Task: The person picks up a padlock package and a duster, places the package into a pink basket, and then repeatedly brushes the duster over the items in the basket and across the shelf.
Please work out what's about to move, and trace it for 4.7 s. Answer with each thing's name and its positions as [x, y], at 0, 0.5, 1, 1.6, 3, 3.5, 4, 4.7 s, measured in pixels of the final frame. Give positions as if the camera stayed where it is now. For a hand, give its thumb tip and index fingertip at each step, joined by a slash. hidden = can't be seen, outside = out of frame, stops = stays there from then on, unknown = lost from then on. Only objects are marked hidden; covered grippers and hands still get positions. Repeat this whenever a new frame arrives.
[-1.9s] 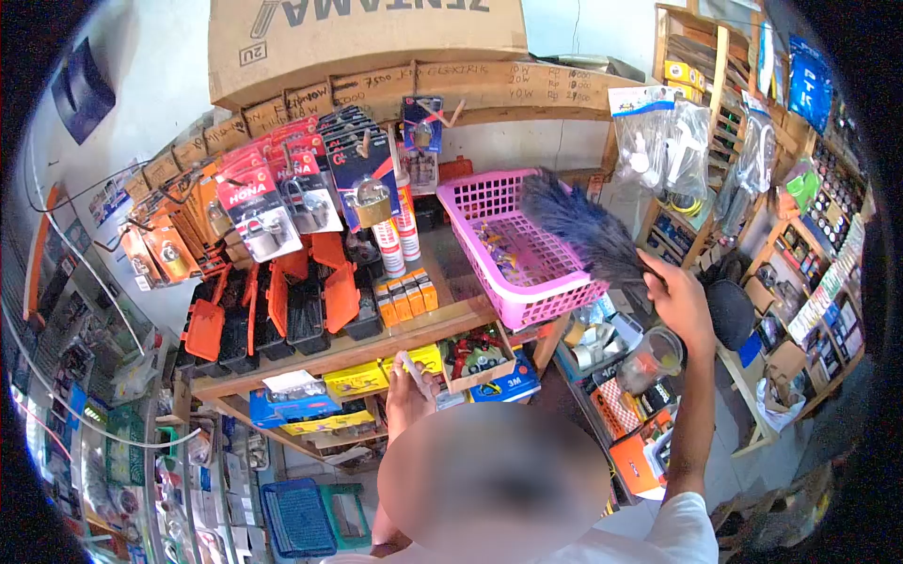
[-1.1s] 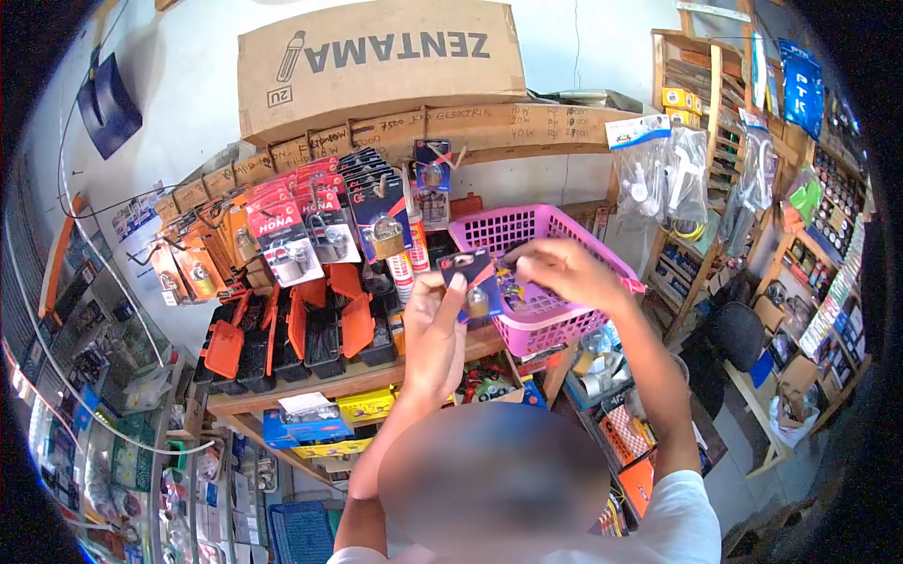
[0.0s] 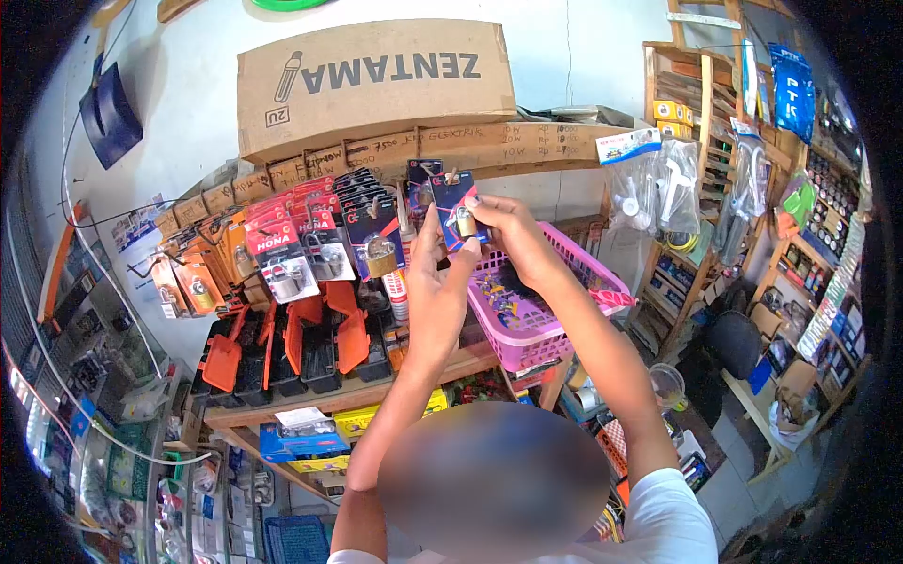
small brass padlock on dark blue card: [459, 211] [448, 213] [426, 185] stops
small brass padlock on dark blue card: hidden hidden hidden [503, 294] [493, 325] [502, 334] [510, 283] [459, 356]
left hand: [473, 244]/[438, 209] [482, 261]/[430, 227] [516, 307]/[484, 274] [511, 367]/[502, 319] [511, 361]/[500, 317] [510, 362]/[499, 318] [501, 344]/[486, 309] [428, 331]/[478, 330]
right hand: [473, 202]/[459, 217] [461, 206]/[450, 223] [433, 180]/[435, 203] [482, 269]/[500, 279] [494, 325]/[505, 313] [499, 327]/[504, 324] [521, 273]/[523, 268] [591, 289]/[604, 283]

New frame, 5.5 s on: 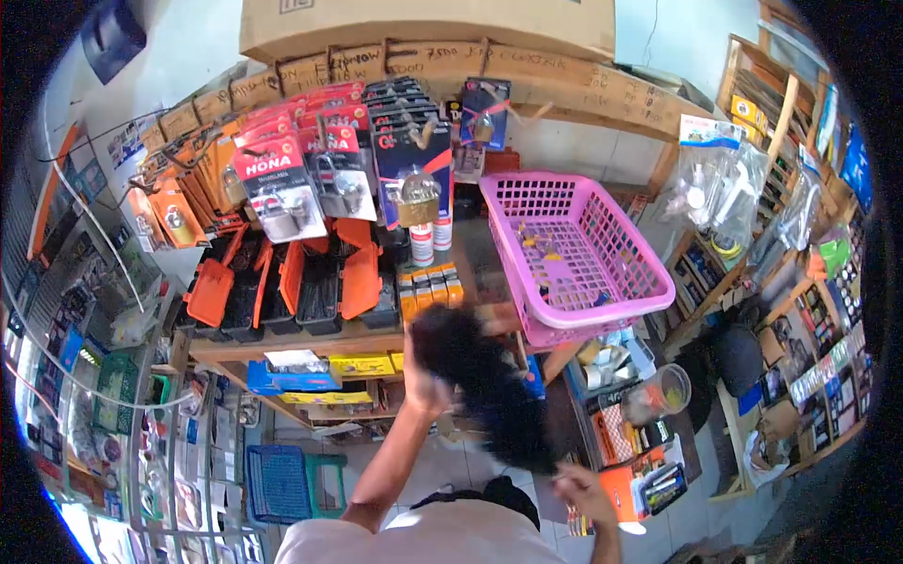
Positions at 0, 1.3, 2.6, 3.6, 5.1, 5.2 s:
black feather duster with pink handle: [491, 395] [432, 445] [461, 433] [458, 451] [715, 373] [715, 373]
small brass padlock on dark blue card: hidden hidden hidden hidden [556, 212] [566, 169]
left hand: [406, 327]/[449, 308] [375, 379]/[404, 362] [380, 386]/[416, 367] [390, 387]/[416, 366] [520, 252]/[498, 189] [545, 236]/[510, 160]
right hand: [563, 484]/[563, 462] [520, 501]/[516, 485] [528, 505]/[526, 489] [531, 504]/[524, 487] [563, 255]/[559, 281] [575, 210]/[569, 241]

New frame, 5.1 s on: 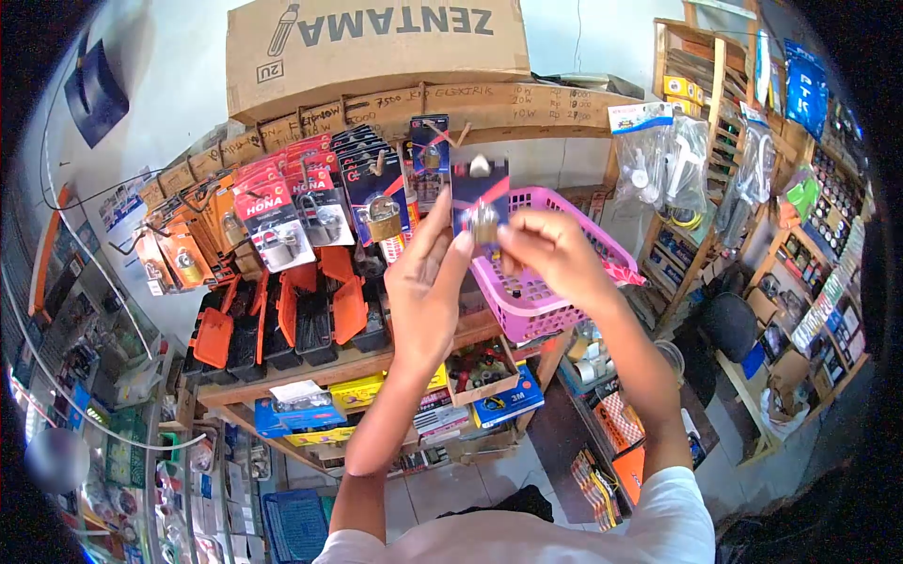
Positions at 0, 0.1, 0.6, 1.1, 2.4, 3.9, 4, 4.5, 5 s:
black feather duster with pink handle: [610, 268] [610, 268] [610, 268] [610, 268] [610, 268] [564, 301] [532, 359] [460, 413] [435, 412]
small brass padlock on dark blue card: [481, 202] [480, 168] [460, 177] [435, 145] stops
small brass padlock on dark blue card: [515, 290] [515, 290] [515, 290] [515, 290] [519, 287] [387, 377] [386, 378] [394, 400] [366, 403]
left hand: [462, 239]/[440, 197] [477, 221]/[444, 174] [480, 236]/[434, 189] [521, 352]/[519, 300] [514, 341]/[516, 308] [364, 370]/[402, 356] [364, 371]/[401, 355] [372, 384]/[407, 364] [356, 395]/[386, 370]
right hand: [499, 237]/[503, 259] [500, 200]/[502, 225] [479, 195]/[486, 219] [455, 163]/[460, 184] [513, 285]/[518, 275] [635, 372]/[635, 351] [605, 427]/[605, 406] [529, 480]/[520, 461] [509, 476]/[503, 463]

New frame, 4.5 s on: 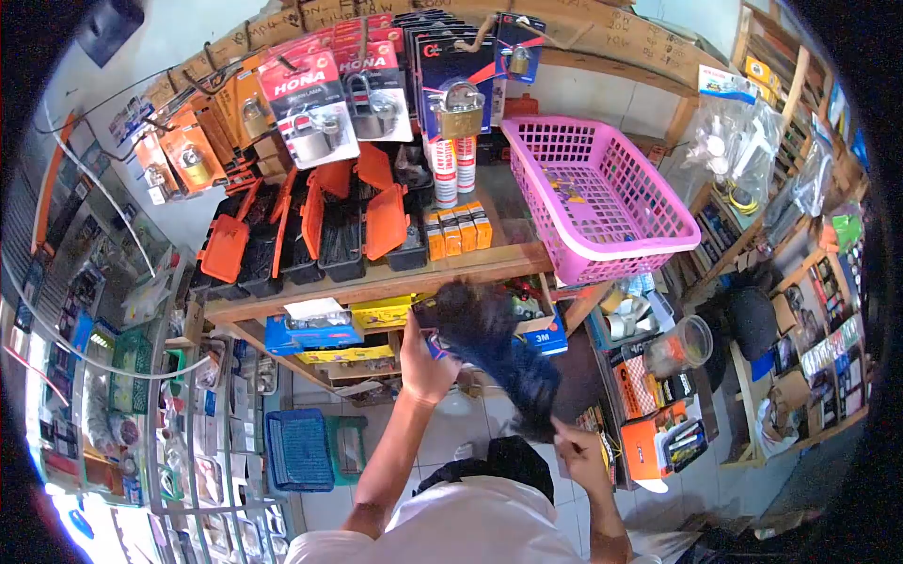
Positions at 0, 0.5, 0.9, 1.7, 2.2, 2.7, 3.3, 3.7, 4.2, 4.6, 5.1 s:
black feather duster with pink handle: [505, 360] [482, 353] [453, 380] [444, 373] [493, 367] [525, 373] [511, 390] [508, 389] [509, 340] [491, 337] [478, 380]
small brass padlock on dark blue card: [433, 336] [406, 336] [396, 348] [378, 371] [429, 369] [478, 365] [473, 349] [470, 339] [467, 326] [449, 317] [466, 310]
left hand: [406, 311]/[448, 292] [386, 323]/[425, 297] [379, 324]/[415, 301] [355, 358]/[380, 329] [431, 349]/[447, 324] [466, 355]/[484, 329] [458, 359]/[484, 329] [460, 356]/[484, 328] [450, 315]/[468, 289] [433, 303]/[462, 277] [437, 309]/[472, 285]
right hand: [555, 440]/[551, 418] [537, 433]/[532, 417] [529, 433]/[524, 423] [515, 427]/[509, 427] [565, 421]/[553, 406] [587, 422]/[583, 422] [582, 417]/[573, 410] [581, 413]/[572, 408] [564, 404]/[561, 402] [549, 393]/[547, 393] [552, 411]/[547, 402]

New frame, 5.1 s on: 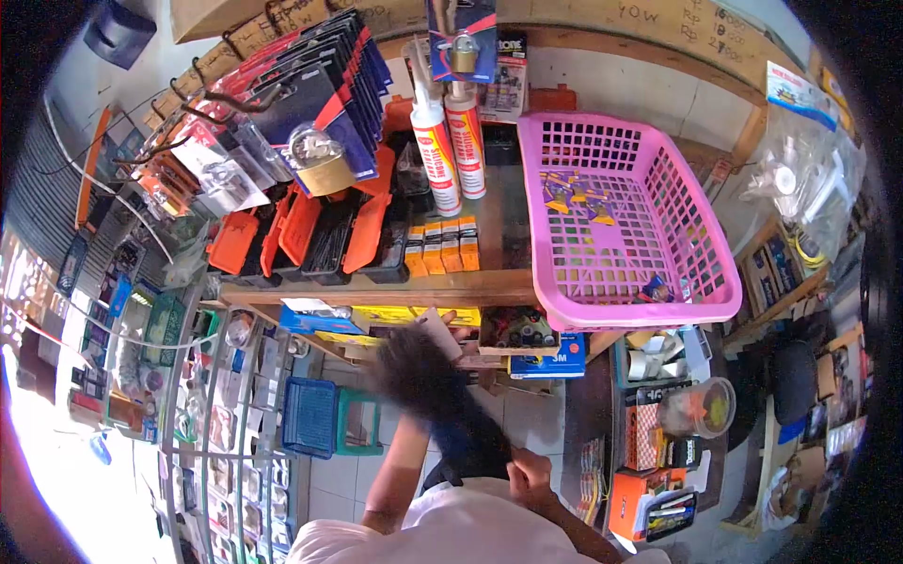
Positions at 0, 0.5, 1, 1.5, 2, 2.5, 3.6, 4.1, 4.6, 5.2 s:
black feather duster with pink handle: [444, 406] [443, 393] [445, 394] [664, 202] [635, 198] [660, 227] stops
small brass padlock on dark blue card: [439, 336] [447, 351] [455, 366] [463, 381] [486, 359] [496, 116] [467, 34] stops
small brass padlock on dark blue card: [655, 289] [655, 289] [655, 289] [655, 289] [655, 289] [655, 289] [655, 289] hidden hidden [643, 241]
left hand: [396, 336]/[444, 314] [405, 344]/[433, 321] [418, 364]/[440, 336] [446, 364]/[466, 339] [462, 323]/[479, 311] [468, 222]/[447, 129] [477, 287]/[471, 231] [472, 304]/[480, 274] [488, 309]/[500, 283] [517, 314]/[528, 293]
right hand: [511, 458]/[508, 448] [513, 464]/[511, 457] [523, 471]/[521, 454] [762, 293]/[757, 258] [686, 226]/[693, 198] [507, 205]/[493, 211] [478, 82]/[508, 117] [639, 286]/[649, 278] [650, 296]/[652, 285] [643, 262]/[659, 238]

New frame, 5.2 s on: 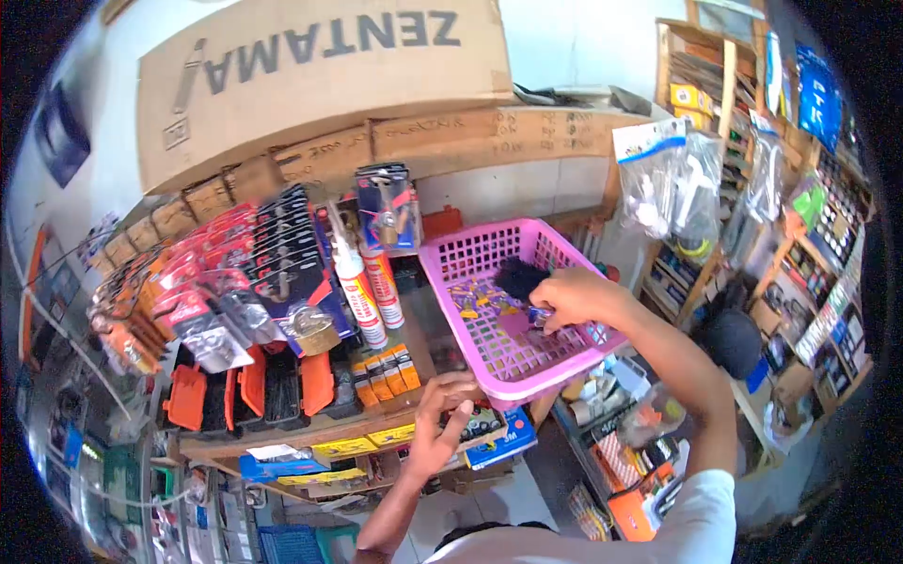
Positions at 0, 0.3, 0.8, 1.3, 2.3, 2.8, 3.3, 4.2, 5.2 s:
black feather duster with pink handle: [525, 281] [525, 281] [525, 281] [564, 307] [488, 464] [471, 464] [477, 469] [468, 473] [492, 457]
small brass padlock on dark blue card: [545, 319] [560, 379] [504, 490] [444, 510] [415, 481] [401, 466] hidden hidden [437, 466]
left hand: [470, 406]/[473, 388] [500, 410]/[499, 382] [465, 489]/[514, 464] [400, 487]/[419, 462] [396, 436]/[413, 404] [360, 450]/[385, 414] [384, 440]/[409, 406] [393, 440]/[407, 409] [394, 437]/[407, 423]
right hand: [550, 332]/[557, 310] [581, 398]/[584, 365] [614, 387]/[617, 350] [620, 327]/[630, 313] [589, 536]/[577, 520] [577, 528]/[570, 512] [584, 527]/[578, 513] [579, 530]/[572, 517] [594, 523]/[583, 509]

